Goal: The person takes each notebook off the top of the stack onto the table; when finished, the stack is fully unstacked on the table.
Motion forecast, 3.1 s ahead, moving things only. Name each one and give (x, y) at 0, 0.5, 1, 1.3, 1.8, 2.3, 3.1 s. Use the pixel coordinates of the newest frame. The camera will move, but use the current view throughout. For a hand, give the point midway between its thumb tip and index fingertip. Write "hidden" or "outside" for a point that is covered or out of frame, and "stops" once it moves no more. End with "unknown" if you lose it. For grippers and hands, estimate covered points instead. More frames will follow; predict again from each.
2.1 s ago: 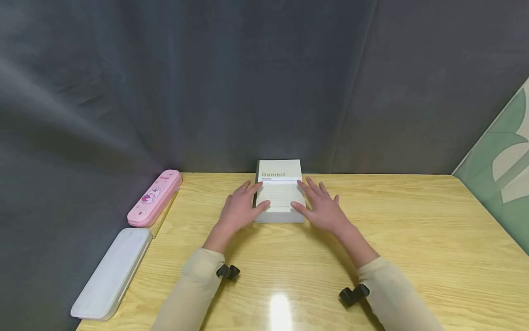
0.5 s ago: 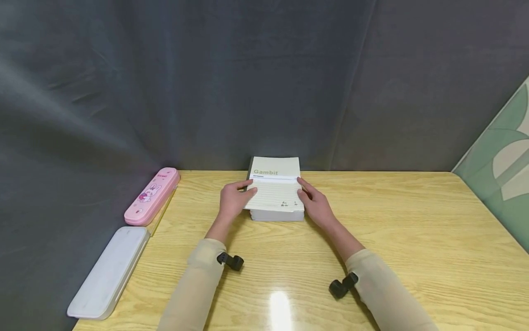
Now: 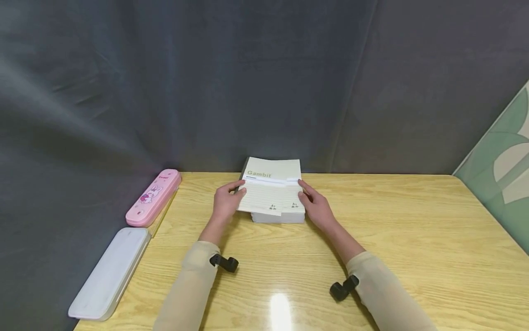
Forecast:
cream Gambit notebook: (261, 186) (245, 187) (228, 190) (217, 195) (206, 196) (198, 195) (195, 196)
left hand: (251, 185) (232, 189) (215, 191) (205, 194) (193, 196) (184, 196) (179, 192)

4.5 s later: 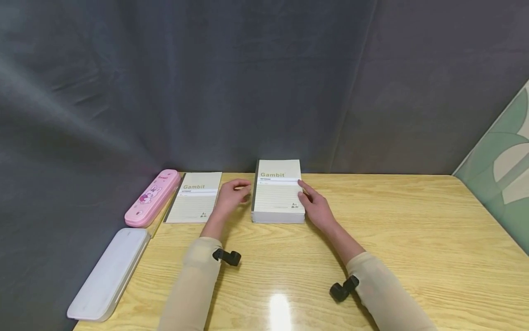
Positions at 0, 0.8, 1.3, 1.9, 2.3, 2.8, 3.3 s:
cream Gambit notebook: (278, 186) (278, 186) (275, 186) (267, 187) (265, 188) (256, 186) (241, 189)
left hand: (256, 185) (266, 188) (261, 187) (255, 186) (254, 189) (244, 189) (230, 193)

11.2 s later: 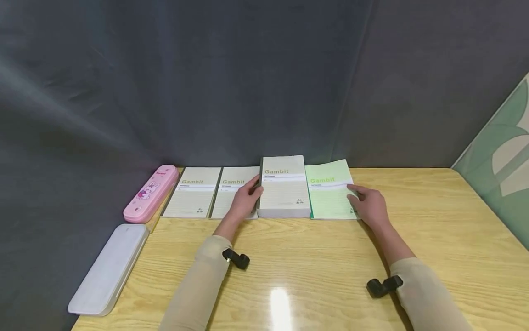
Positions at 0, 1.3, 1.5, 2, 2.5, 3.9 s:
cream Gambit notebook: (284, 182) (284, 182) (284, 182) (286, 182) (288, 182) (336, 185)
right hand: (355, 191) (310, 184) (309, 184) (311, 184) (312, 184) (360, 185)

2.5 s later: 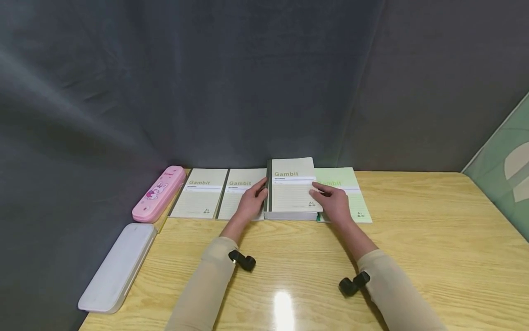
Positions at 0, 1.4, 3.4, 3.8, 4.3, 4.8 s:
cream Gambit notebook: (294, 184) (343, 187) hidden (392, 193) stops
right hand: (319, 186) (367, 188) unknown

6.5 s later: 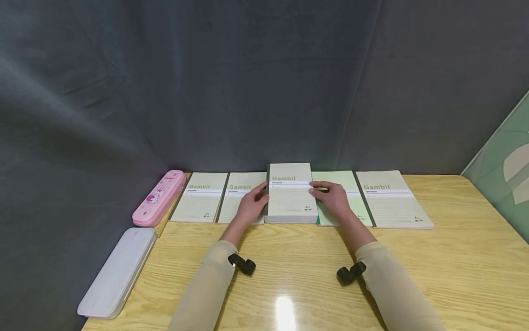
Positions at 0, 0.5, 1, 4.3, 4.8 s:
cream Gambit notebook: (291, 188) (295, 190) (298, 191) hidden (447, 201)

